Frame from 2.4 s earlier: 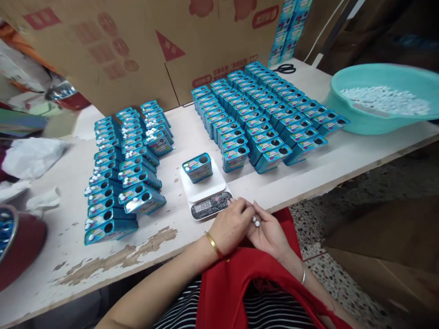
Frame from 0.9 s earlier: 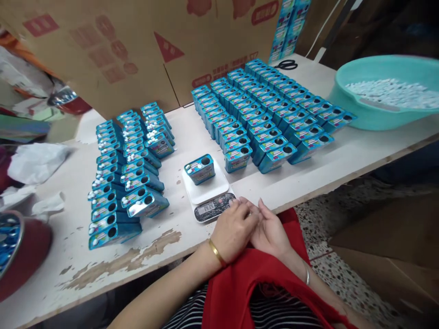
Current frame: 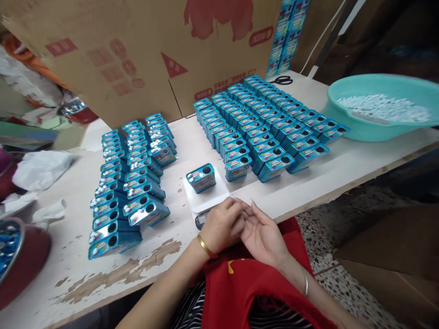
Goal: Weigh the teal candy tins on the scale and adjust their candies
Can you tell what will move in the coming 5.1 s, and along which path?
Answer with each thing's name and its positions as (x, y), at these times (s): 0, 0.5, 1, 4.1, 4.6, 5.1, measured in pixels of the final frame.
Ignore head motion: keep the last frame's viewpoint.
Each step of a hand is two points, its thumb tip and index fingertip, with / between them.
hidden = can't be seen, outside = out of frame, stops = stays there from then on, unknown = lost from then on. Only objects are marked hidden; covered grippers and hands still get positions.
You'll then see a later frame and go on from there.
left hand: (241, 217)/(246, 215) (208, 172)/(210, 167) (259, 233)/(259, 234) (192, 240)/(187, 229) stops
right hand: (249, 203)/(241, 199) (240, 180)/(227, 176) (267, 217)/(251, 209) unknown

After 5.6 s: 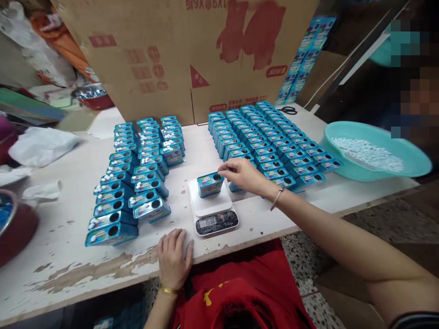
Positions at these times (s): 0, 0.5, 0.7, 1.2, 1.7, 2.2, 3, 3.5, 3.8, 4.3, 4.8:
teal candy tin: (210, 185) (210, 185) (210, 185) (210, 185) (210, 185) (210, 185) (249, 182) stops
teal candy tin: (172, 154) (172, 154) (172, 154) (172, 154) (172, 154) (172, 154) (172, 154) (172, 154) (171, 154) (216, 184) (205, 185)
left hand: (190, 241)/(186, 231) (195, 245)/(192, 233) (193, 243)/(189, 232) (215, 190)/(205, 169) (202, 177)/(196, 164) (211, 176)/(207, 165) (253, 186)/(253, 165) (211, 157)/(206, 142) (174, 152)/(174, 151) (215, 183)/(212, 185) (194, 163)/(191, 159)
right hand: (220, 174)/(219, 176) (250, 207)/(251, 204) (253, 210)/(253, 206) (258, 212)/(256, 208) (259, 210)/(256, 206) (259, 209)/(255, 206) (259, 204)/(253, 204) stops

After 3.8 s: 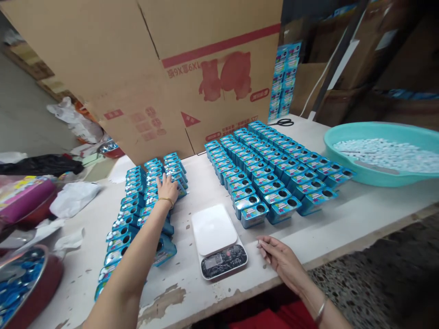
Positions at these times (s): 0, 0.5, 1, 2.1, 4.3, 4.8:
teal candy tin: (176, 191) (216, 221) (212, 218) stops
left hand: (177, 189)/(178, 188) (213, 220)/(212, 222) (199, 195)/(196, 192) (208, 245)/(200, 223) unknown
right hand: (261, 242)/(258, 239) (262, 241)/(258, 238) (264, 241)/(261, 238) (244, 252)/(241, 250) (383, 134)/(388, 136) unknown

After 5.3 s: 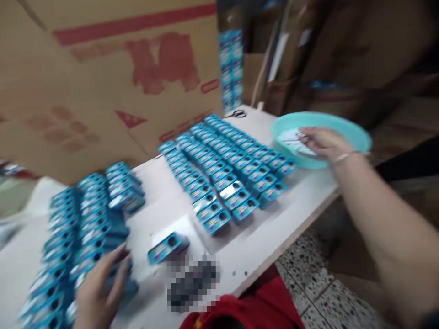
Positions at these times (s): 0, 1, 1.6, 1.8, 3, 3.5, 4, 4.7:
teal candy tin: (168, 249) (168, 249) (168, 249) (168, 249) (146, 204) (150, 166) (153, 168) (153, 168)
teal candy tin: (128, 198) (128, 198) (128, 198) (128, 198) (128, 198) (128, 202) (129, 206) (182, 245)
handful of white candies: (303, 137) (172, 243) (181, 240) (184, 238) (222, 272) hidden hidden (238, 292)
right hand: (242, 161)/(241, 162) (167, 249)/(162, 252) (169, 250)/(173, 246) (171, 247)/(175, 244) (209, 277)/(211, 280) unknown

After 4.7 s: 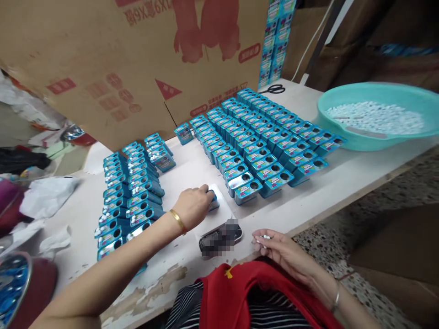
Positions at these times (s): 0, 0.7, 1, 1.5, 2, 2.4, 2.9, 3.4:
handful of white candies: (265, 238) (253, 219) (223, 194) (228, 196) (234, 197) (241, 211) (244, 217) (247, 223)
left hand: (210, 204)/(208, 201) (173, 224)/(173, 216) (182, 222)/(182, 213) (186, 221)/(187, 212) (202, 227)/(197, 205) (210, 216)/(208, 196) (214, 215)/(208, 192) (171, 221)/(169, 206)
right hand: (257, 238)/(254, 236) (242, 224)/(242, 222) (214, 200)/(213, 201) (213, 196)/(209, 201) (223, 204)/(224, 203) (230, 214)/(233, 216) (234, 222)/(234, 226) (238, 226)/(239, 228)

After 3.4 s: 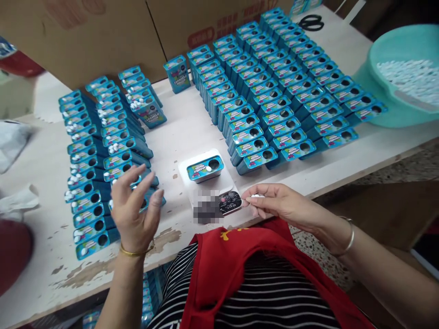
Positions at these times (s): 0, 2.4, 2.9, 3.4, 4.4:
left hand: (161, 191)/(158, 173) (163, 200)/(165, 189) unknown

